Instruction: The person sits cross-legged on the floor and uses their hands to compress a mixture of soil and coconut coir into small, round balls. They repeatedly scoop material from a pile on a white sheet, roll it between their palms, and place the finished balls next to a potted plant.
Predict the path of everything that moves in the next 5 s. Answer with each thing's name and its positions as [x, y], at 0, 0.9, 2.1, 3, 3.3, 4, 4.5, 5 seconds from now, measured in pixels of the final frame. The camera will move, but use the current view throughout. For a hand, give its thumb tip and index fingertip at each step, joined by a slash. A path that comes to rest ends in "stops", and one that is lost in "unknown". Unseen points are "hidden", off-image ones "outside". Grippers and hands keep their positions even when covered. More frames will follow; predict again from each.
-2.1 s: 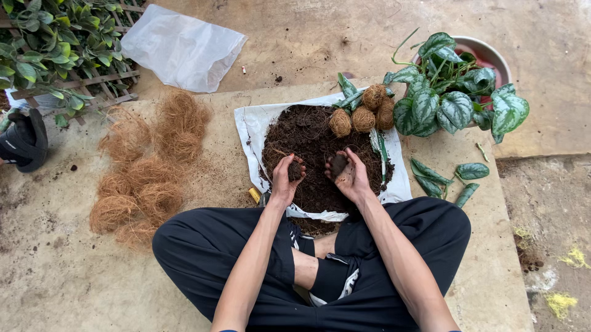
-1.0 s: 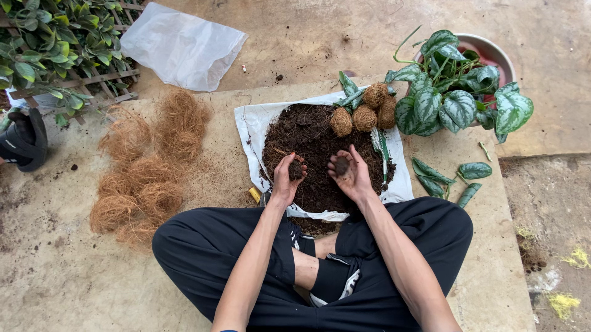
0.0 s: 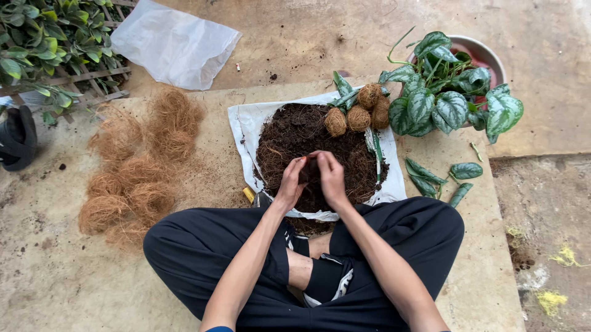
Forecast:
dark soil ball: [314, 167] [304, 166] hidden [324, 166] [323, 179] [323, 172] [322, 168] [320, 168]
left hand: [303, 160]/[310, 162] [296, 161]/[306, 161] [342, 207]/[324, 162] [323, 175]/[314, 151] [337, 187]/[326, 161] [323, 174]/[322, 156] [305, 162]/[299, 147] [325, 175]/[325, 161]
right hand: [321, 156]/[311, 157] [303, 170]/[312, 148] [321, 166]/[314, 175] [330, 151]/[315, 159] [322, 157]/[313, 160] [318, 173]/[308, 170] [330, 152]/[313, 158] [315, 169]/[308, 172]

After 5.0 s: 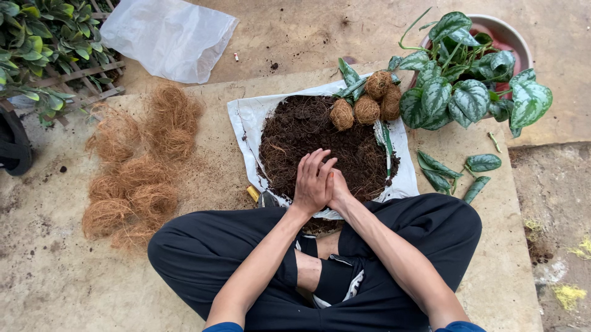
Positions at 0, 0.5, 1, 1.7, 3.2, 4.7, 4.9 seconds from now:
dark soil ball: [326, 164] [323, 164] [321, 164] hidden hidden [334, 185] [335, 184]
left hand: [332, 172]/[332, 158] [331, 174]/[332, 155] [300, 156]/[293, 140] [323, 169]/[325, 156] [319, 170]/[322, 157] [336, 199]/[324, 173] [325, 183]/[319, 169]
right hand: [321, 163]/[313, 167] [323, 164]/[313, 165] [333, 152]/[316, 156] [322, 167]/[312, 168] [321, 167]/[310, 168] [338, 158]/[334, 173] [334, 161]/[336, 173]

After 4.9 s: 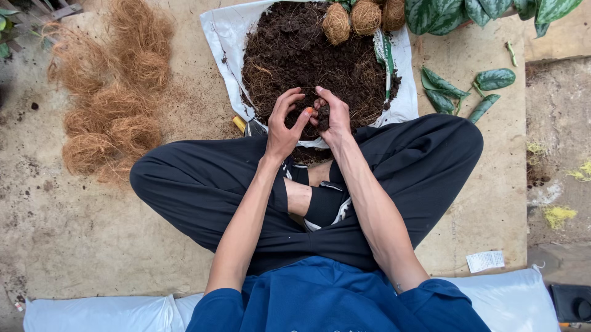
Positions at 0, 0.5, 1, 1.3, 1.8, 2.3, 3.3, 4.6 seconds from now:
dark soil ball: [322, 114] [315, 107] [310, 118] [308, 115] [305, 109] [306, 100] [314, 116] [302, 111]
left hand: [309, 111]/[303, 96] [314, 114]/[309, 94] [313, 114]/[314, 103] [314, 116]/[315, 105] [301, 105]/[298, 89] [292, 103]/[291, 88] [289, 101]/[292, 91] [306, 111]/[298, 93]
right hand: [322, 87]/[324, 102] [325, 86]/[307, 91] [316, 92]/[305, 100] [318, 94]/[309, 102] [309, 95]/[307, 89] [305, 102]/[308, 86] [316, 92]/[312, 105] [311, 96]/[307, 95]

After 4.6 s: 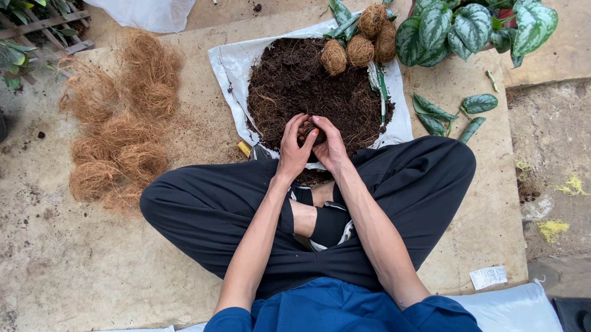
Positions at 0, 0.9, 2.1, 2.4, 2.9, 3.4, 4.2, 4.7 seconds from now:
dark soil ball: [310, 132] [312, 137] [323, 133] [321, 135] [321, 124] [315, 125] [322, 133] [308, 123]
left hand: [315, 132]/[306, 115] [332, 145]/[306, 110] [310, 127]/[298, 110] [311, 127]/[303, 113] [323, 138]/[320, 119] [319, 136]/[319, 122] [312, 127]/[309, 115] [317, 130]/[302, 111]
right hand: [319, 118]/[314, 118] [313, 121]/[310, 120] [331, 111]/[323, 120] [323, 116]/[323, 124] [331, 111]/[316, 114] [325, 111]/[314, 117] [323, 112]/[319, 119] [323, 114]/[309, 107]

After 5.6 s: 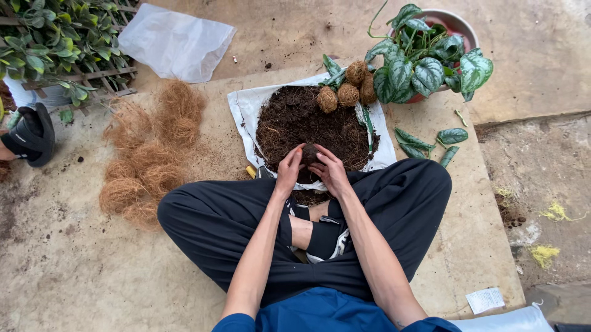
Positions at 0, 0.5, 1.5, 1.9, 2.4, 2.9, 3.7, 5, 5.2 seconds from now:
dark soil ball: [309, 153] [309, 160] [310, 157] [311, 156] [326, 161] [319, 151] [312, 151] [305, 140] [305, 144]
left hand: [299, 151]/[304, 144] [301, 160]/[304, 152] [303, 155]/[305, 148] [307, 161]/[306, 148] [303, 157]/[307, 154] [318, 160]/[312, 141] [313, 151]/[313, 146] [304, 146]/[297, 132] [306, 150]/[299, 136]
right hand: [319, 154]/[315, 145] [319, 163]/[315, 152] [319, 161]/[316, 149] [324, 153]/[317, 147] [326, 143]/[323, 152] [322, 134]/[317, 141] [320, 133]/[310, 143] [315, 136]/[307, 129] [314, 136]/[305, 136]

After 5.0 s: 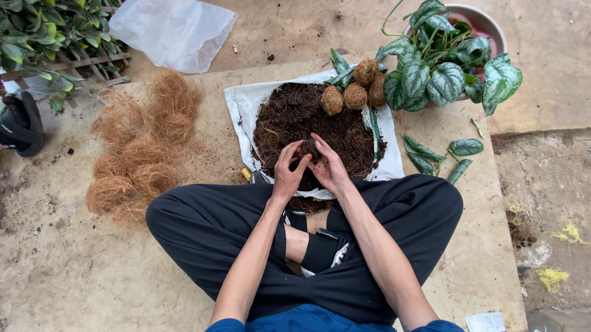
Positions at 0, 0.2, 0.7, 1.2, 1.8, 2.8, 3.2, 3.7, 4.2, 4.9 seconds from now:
dark soil ball: [310, 148] [310, 153] [316, 164] [324, 172] [326, 173] [316, 173] [315, 169] [315, 161] [315, 161] [321, 172]
left hand: [309, 157]/[302, 140] [310, 161]/[303, 145] [311, 172]/[305, 157] [316, 188]/[311, 170] [317, 196]/[311, 174] [316, 187]/[308, 164] [319, 184]/[308, 159] [317, 177]/[307, 154] [314, 175]/[306, 156] [318, 193]/[311, 167]
right hand: [321, 145]/[312, 136] [320, 144]/[309, 143] [329, 159]/[318, 152] [338, 163]/[325, 165] [339, 167]/[326, 166] [332, 169]/[319, 169] [329, 166]/[320, 161] [328, 161]/[320, 156] [329, 158]/[321, 161] [328, 167]/[322, 163]

